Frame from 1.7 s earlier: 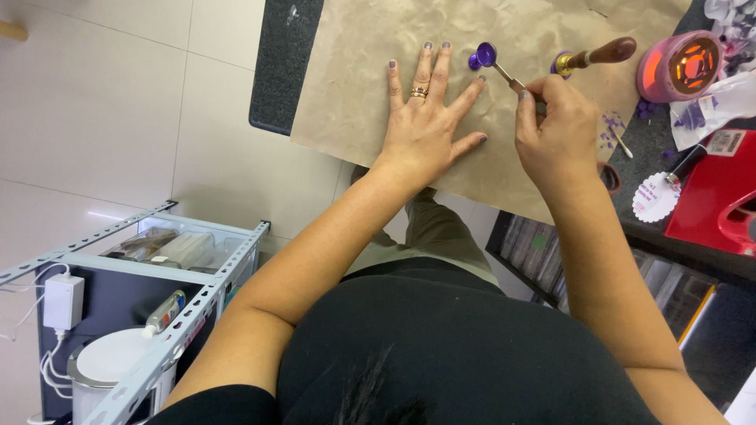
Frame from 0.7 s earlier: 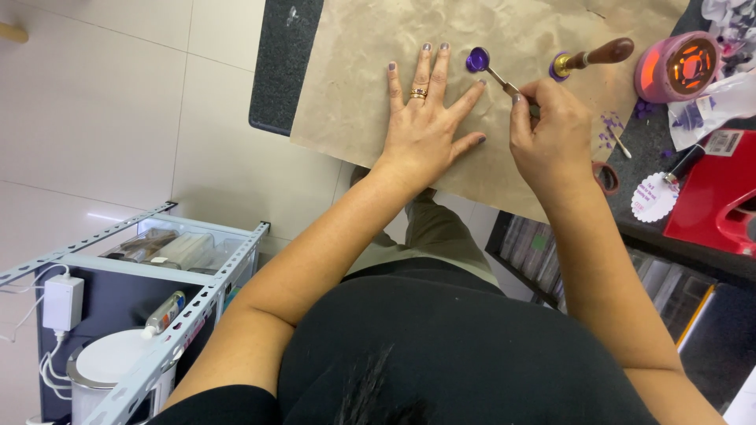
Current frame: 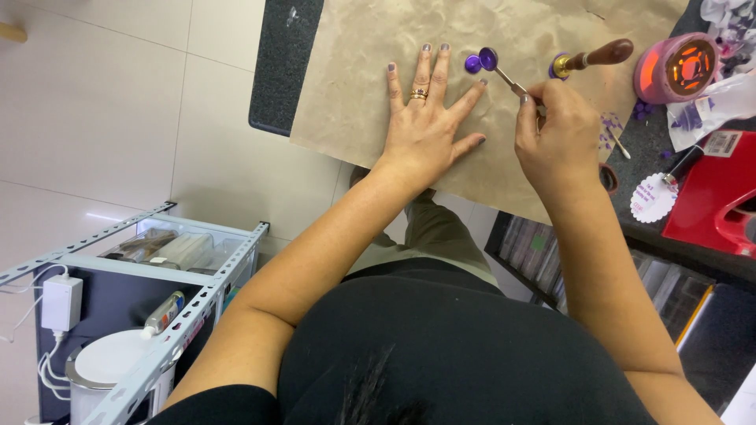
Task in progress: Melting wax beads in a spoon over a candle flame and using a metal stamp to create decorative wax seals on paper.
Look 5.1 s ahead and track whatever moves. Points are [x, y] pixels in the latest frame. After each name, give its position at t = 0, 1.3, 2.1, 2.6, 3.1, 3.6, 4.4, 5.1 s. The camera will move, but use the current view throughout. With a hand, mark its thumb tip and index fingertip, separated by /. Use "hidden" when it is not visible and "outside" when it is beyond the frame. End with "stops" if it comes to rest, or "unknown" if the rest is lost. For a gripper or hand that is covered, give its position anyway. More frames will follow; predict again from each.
left hand: [485, 135]/[484, 82] [486, 135]/[487, 80] [485, 135]/[485, 80] [485, 137]/[485, 81] [484, 136]/[487, 80] [420, 102]/[411, 88] [321, 49]/[297, 23] [318, 49]/[294, 22]
right hand: [532, 100]/[529, 105] [524, 107]/[517, 94] [528, 111]/[517, 91] [529, 111]/[520, 89] [525, 110]/[517, 90] [523, 113]/[513, 92] [526, 114]/[518, 93] [529, 112]/[520, 92]

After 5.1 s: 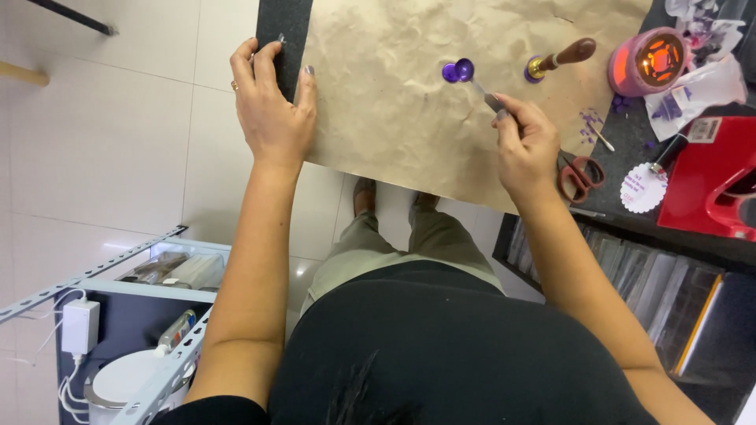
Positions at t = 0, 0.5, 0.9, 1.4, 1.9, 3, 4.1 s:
metal wax melting spoon: [484, 93] [748, 51] [726, 49] outside [643, 90] stops
left hand: [304, 71]/[281, 49] [307, 71]/[283, 47] [308, 72]/[286, 47] [310, 73]/[287, 50] [309, 72]/[285, 51] [315, 73]/[295, 49] [320, 76]/[296, 51]
right hand: [506, 114]/[495, 96] [741, 85]/[755, 52] [728, 71]/[735, 43] [748, 89]/[753, 56] [616, 119]/[630, 109] [658, 138]/[662, 120] [621, 121]/[621, 117]

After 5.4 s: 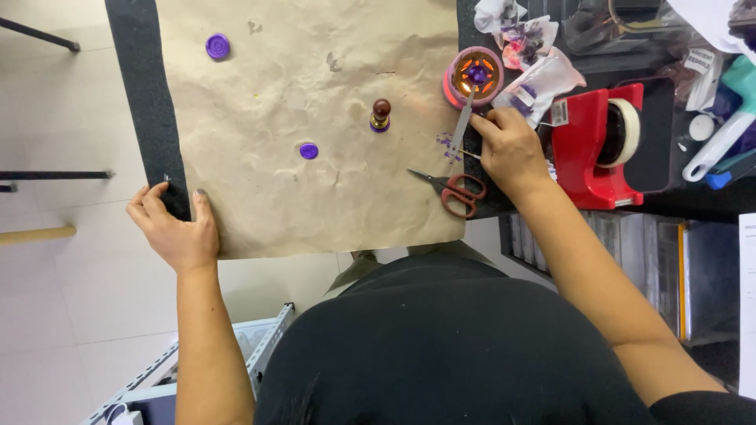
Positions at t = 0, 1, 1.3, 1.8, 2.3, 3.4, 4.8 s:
brass stamp with wooden handle: [380, 113] [380, 113] [380, 113] [380, 113] [380, 113] [381, 113] [334, 124]
left hand: [194, 195]/[167, 186] [193, 196]/[167, 188] [193, 196]/[167, 187] [193, 194]/[165, 186] [378, 202]/[367, 177] [415, 195]/[389, 150] [248, 187]/[226, 176]
right hand: [492, 130]/[474, 118] [492, 83]/[488, 74] [487, 74]/[480, 65] [510, 75]/[505, 79] [402, 128]/[391, 95] [389, 115]/[378, 110] [332, 130]/[332, 113]

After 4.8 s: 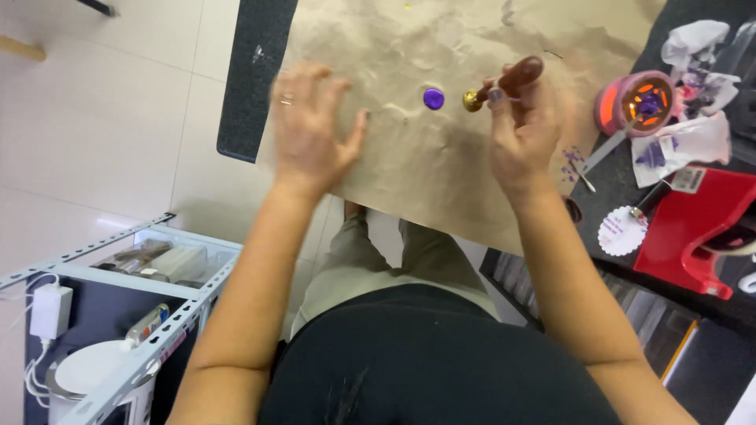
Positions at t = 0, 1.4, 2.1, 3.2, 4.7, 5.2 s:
brass stamp with wooden handle: [501, 86] [446, 94] stops
left hand: [362, 110]/[346, 86] [292, 97]/[251, 58] stops
right hand: [496, 91]/[506, 73] [445, 97]/[448, 89] stops

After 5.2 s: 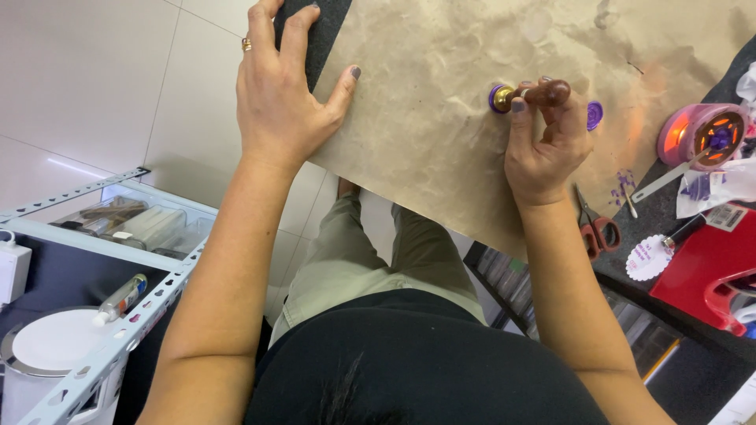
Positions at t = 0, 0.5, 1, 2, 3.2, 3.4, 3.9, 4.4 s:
purple wax seal: [593, 113] [593, 113] [593, 113] [593, 113] [590, 115] [586, 107] [572, 110] hidden
left hand: [353, 71]/[313, 17] [354, 70]/[318, 13] [348, 63]/[327, 6] [361, 55]/outside [342, 70]/[321, 22] [424, 156]/[430, 148] [549, 225]/[576, 176] [552, 230]/[580, 176]
right hand: [525, 100]/[541, 88] [501, 110]/[550, 79] [515, 114]/[605, 37] [523, 123]/[592, 55] [588, 128]/[599, 101] [586, 127]/[591, 99] [590, 119]/[592, 108] [592, 115]/[595, 117]

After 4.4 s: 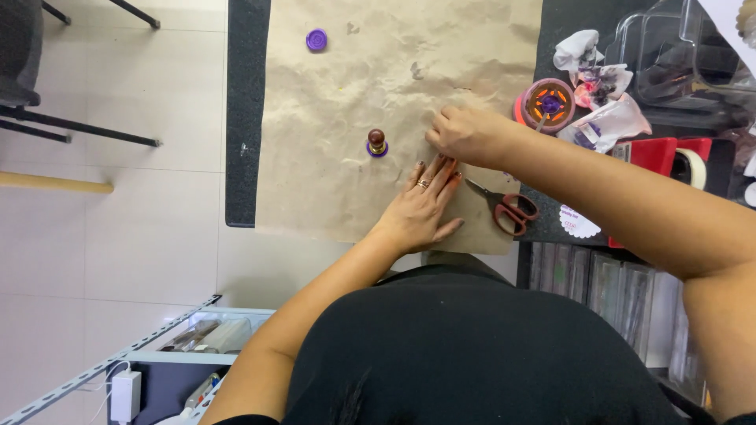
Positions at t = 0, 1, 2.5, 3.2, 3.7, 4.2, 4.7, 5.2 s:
purple wax seal: hidden hidden [445, 124] [445, 118] [397, 72] [312, 36] stops
right hand: [444, 135]/[446, 136] [449, 136]/[444, 127] [452, 124]/[453, 124] [454, 122]/[446, 118] [398, 68]/[392, 69] [317, 41]/[306, 42] [328, 39]/[292, 28] [345, 28]/outside

